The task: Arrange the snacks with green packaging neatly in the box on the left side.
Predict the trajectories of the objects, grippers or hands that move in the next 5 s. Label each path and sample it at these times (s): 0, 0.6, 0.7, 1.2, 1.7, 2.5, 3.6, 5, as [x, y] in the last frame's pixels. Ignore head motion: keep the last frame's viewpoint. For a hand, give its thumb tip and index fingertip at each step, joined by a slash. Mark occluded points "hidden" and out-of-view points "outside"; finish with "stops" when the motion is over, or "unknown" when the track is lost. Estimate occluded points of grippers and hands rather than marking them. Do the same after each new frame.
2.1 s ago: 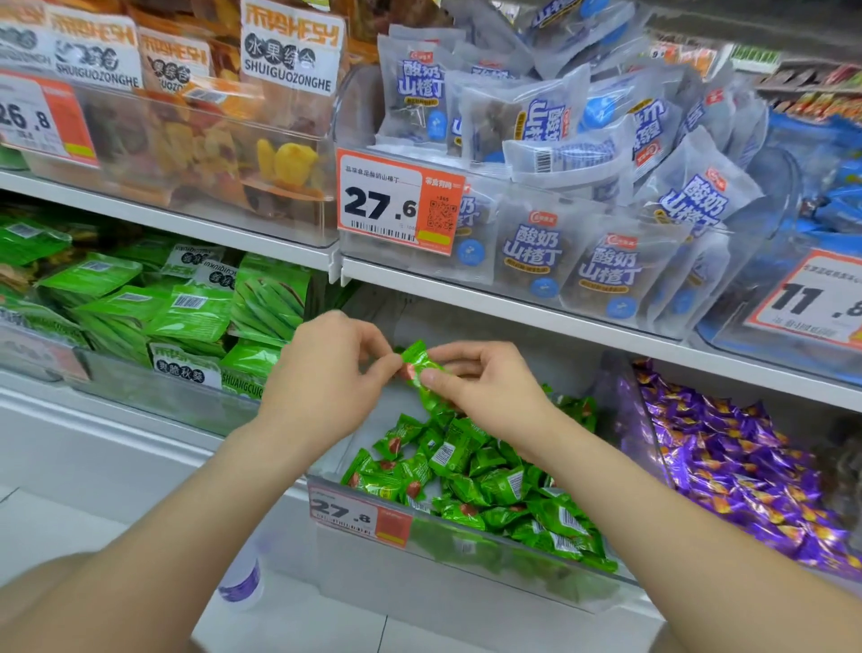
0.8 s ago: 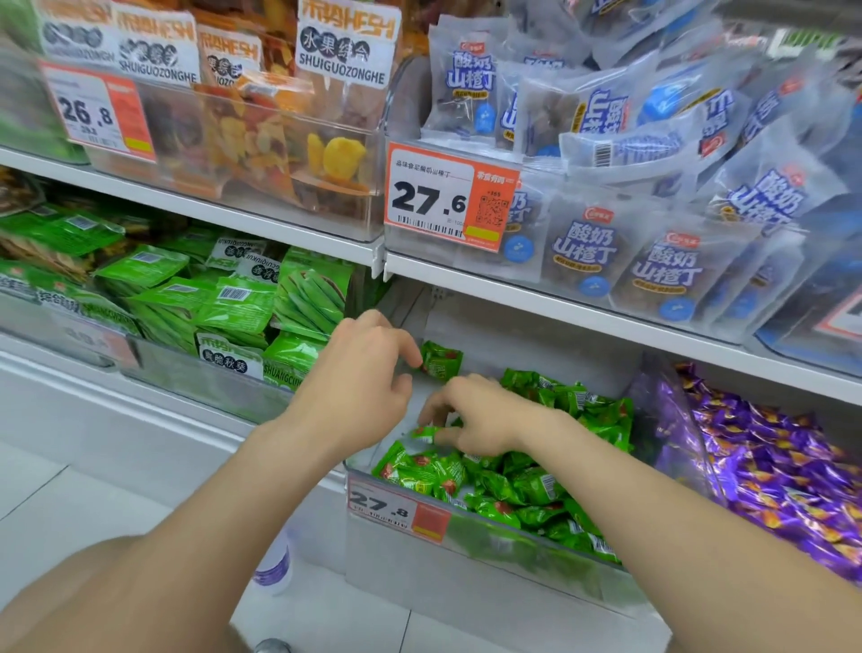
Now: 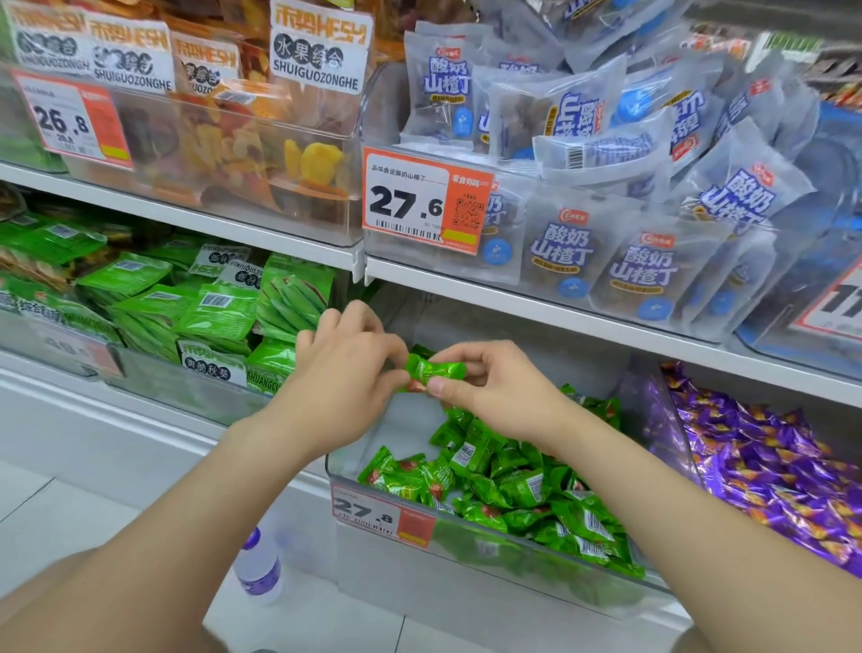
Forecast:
small green snack packet: [435, 370] [416, 377] stops
small green snack packet: [377, 467] [377, 467] [377, 467] [377, 467] [426, 395] [420, 386] hidden [413, 385]
small green snack packet: hidden hidden hidden hidden [409, 476] [409, 476] [424, 410] [404, 396]
left hand: [410, 371]/[404, 364] [389, 373]/[396, 358] [390, 372]/[397, 358] [384, 374]/[389, 370] [407, 375]/[422, 355] [390, 380]/[403, 362] [406, 381]/[422, 365] [357, 386]/[371, 340]
right hand: [429, 384]/[429, 369] [430, 388]/[429, 371] [434, 384]/[430, 370] [385, 438]/[387, 432] [423, 366]/[416, 372] [416, 401]/[427, 376] [429, 422]/[431, 398] [415, 401]/[421, 398]

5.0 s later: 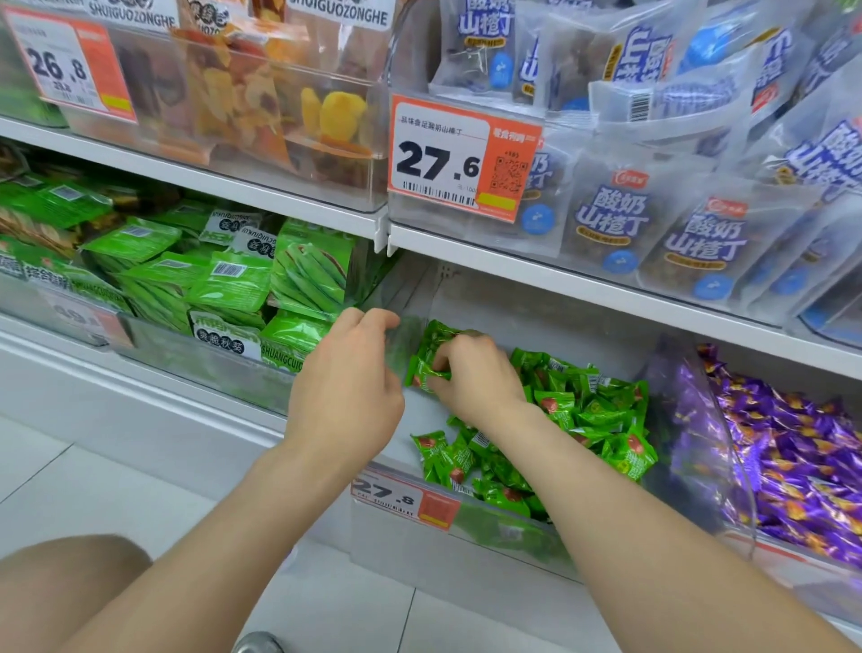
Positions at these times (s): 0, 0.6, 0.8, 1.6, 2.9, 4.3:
small green snack packet: [432, 452] [424, 441] [427, 428] [457, 378] [437, 399] [437, 399]
small green snack packet: hidden hidden [453, 464] [453, 464] [449, 462] [419, 409]
left hand: [378, 362]/[392, 314] [383, 375]/[402, 331] [377, 374]/[404, 339] [417, 357]/[424, 347] [404, 381]/[425, 372] [387, 372]/[409, 355]
right hand: [434, 378]/[440, 376] [414, 460]/[422, 432] [408, 411]/[431, 401] [464, 374]/[471, 370] [456, 472]/[423, 443] [429, 410]/[430, 400]

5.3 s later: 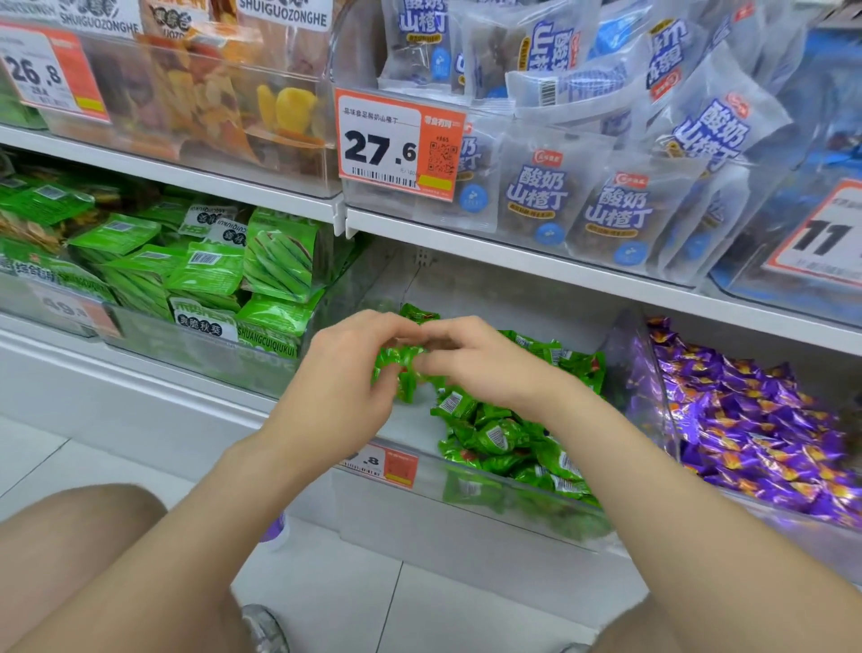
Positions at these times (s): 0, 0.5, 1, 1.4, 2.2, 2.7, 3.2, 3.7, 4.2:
small green snack packet: [400, 359] [417, 356] [389, 390] [384, 389] hidden hidden [392, 392] hidden hidden
small green snack packet: hidden hidden hidden hidden [453, 391] [488, 374] [412, 349] [378, 400] [379, 405]
left hand: [391, 365]/[423, 337] [410, 353]/[390, 347] [340, 354]/[353, 321] [343, 351]/[358, 329] [420, 384]/[448, 366] [485, 383]/[486, 358] [399, 325]/[406, 344] [353, 355]/[364, 339] [354, 355]/[367, 342]
right hand: [415, 365]/[397, 348] [425, 358]/[417, 346] [409, 396]/[402, 382] [387, 398]/[407, 375] [482, 376]/[476, 383] [509, 347]/[493, 350] [420, 346]/[421, 342] [380, 413]/[384, 400] [375, 411]/[386, 396]

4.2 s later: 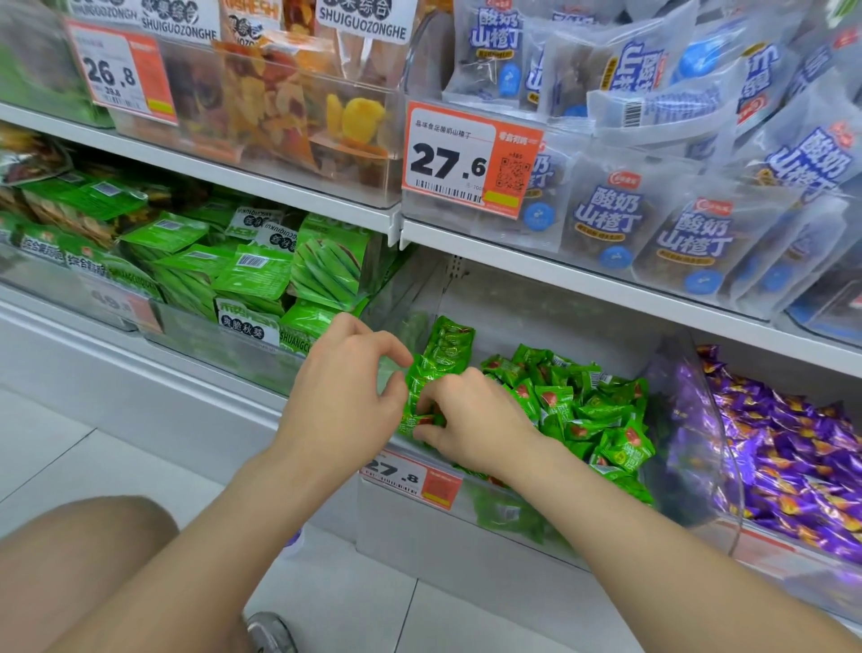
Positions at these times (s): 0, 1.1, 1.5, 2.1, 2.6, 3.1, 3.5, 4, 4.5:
small green snack packet: [415, 420] [425, 426] [430, 429] [430, 429] hidden hidden hidden hidden hidden
small green snack packet: hidden [495, 399] [487, 382] [457, 402] [410, 429] [422, 435] hidden hidden hidden
small green snack packet: hidden [489, 470] [489, 470] [489, 470] [489, 470] [489, 470] [486, 458] [505, 390] [416, 439]
left hand: [400, 369]/[414, 356] [478, 407]/[497, 374] [465, 360]/[473, 365] [397, 324]/[406, 333] [399, 371]/[413, 345] [408, 370]/[427, 356] [463, 430]/[483, 432] [485, 393]/[479, 399] [406, 384]/[399, 382]
right hand: [412, 426]/[423, 411] [525, 374]/[494, 381] [511, 345]/[492, 358] [468, 402]/[464, 390] [421, 437]/[425, 425] [478, 449]/[480, 433] [476, 472]/[475, 443] [507, 392]/[506, 380] [431, 458]/[428, 447]

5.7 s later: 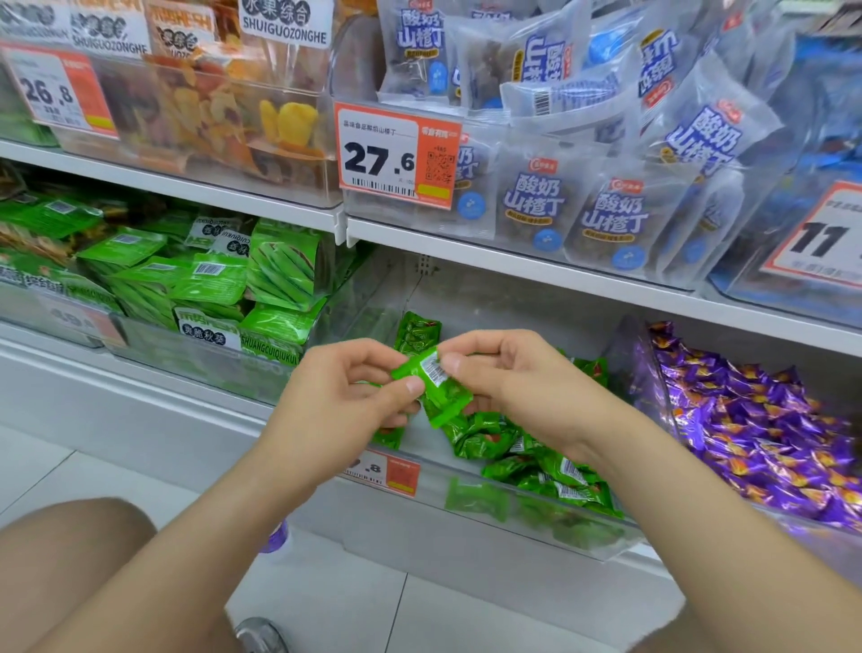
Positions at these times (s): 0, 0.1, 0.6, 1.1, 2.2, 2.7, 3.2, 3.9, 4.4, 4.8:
small green snack packet: [434, 382] [428, 376] [415, 379] [382, 432] stops
small green snack packet: hidden hidden hidden hidden [430, 369] [429, 398] [459, 361] [465, 331] [455, 343] [459, 333]
left hand: [415, 385]/[404, 370] [411, 382]/[395, 375] [414, 380]/[403, 377] [337, 374]/[355, 339] [423, 363]/[423, 344] [403, 393]/[413, 376] [445, 362]/[450, 349] [448, 391]/[448, 368] [435, 400]/[441, 389] [439, 401]/[454, 385]
right hand: [440, 373]/[435, 365] [428, 388]/[430, 355] [409, 394]/[411, 383] [417, 449]/[398, 445] [466, 368]/[463, 359] [455, 405]/[458, 386] [473, 380]/[508, 385] [488, 340]/[472, 322] [485, 352]/[464, 337] [482, 338]/[472, 325]

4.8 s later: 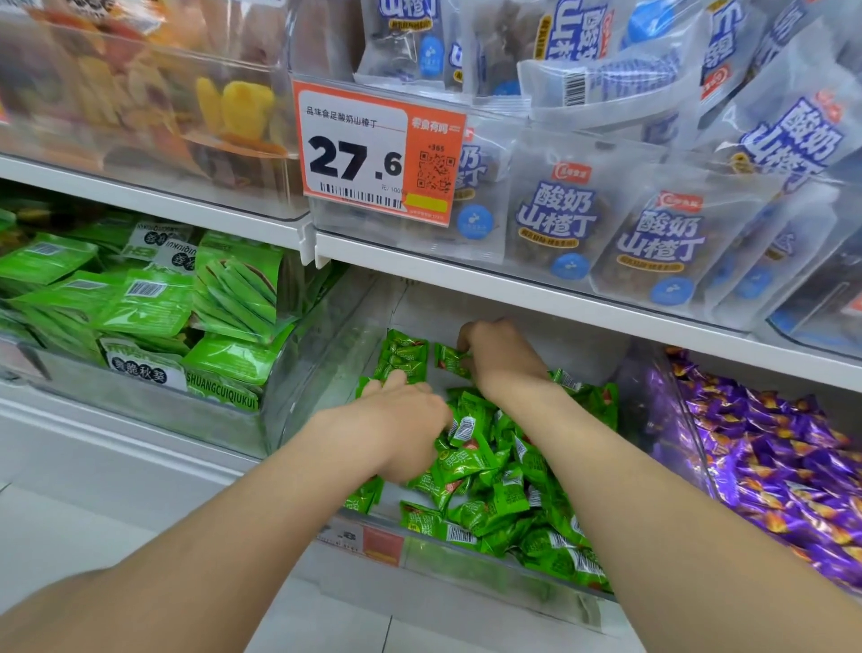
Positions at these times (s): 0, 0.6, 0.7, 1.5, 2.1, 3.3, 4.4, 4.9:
small green snack packet: [466, 424] [466, 424] [465, 415] [472, 407] [458, 363] hidden [442, 354] [442, 354]
small green snack packet: hidden hidden hidden [450, 428] [450, 428] [473, 392] [445, 377] [441, 378]
left hand: [430, 444]/[446, 421] [431, 426]/[423, 424] [427, 415]/[424, 423] [466, 375]/[470, 374] [424, 450]/[406, 424] [457, 402]/[459, 347] [405, 403]/[402, 391] [410, 411]/[404, 397]
right hand: [476, 362]/[465, 347] [462, 377]/[465, 378] [458, 425]/[461, 398] [470, 405]/[473, 386] [484, 367]/[464, 347] [479, 359]/[471, 367] [451, 382]/[462, 358] [446, 387]/[453, 359]

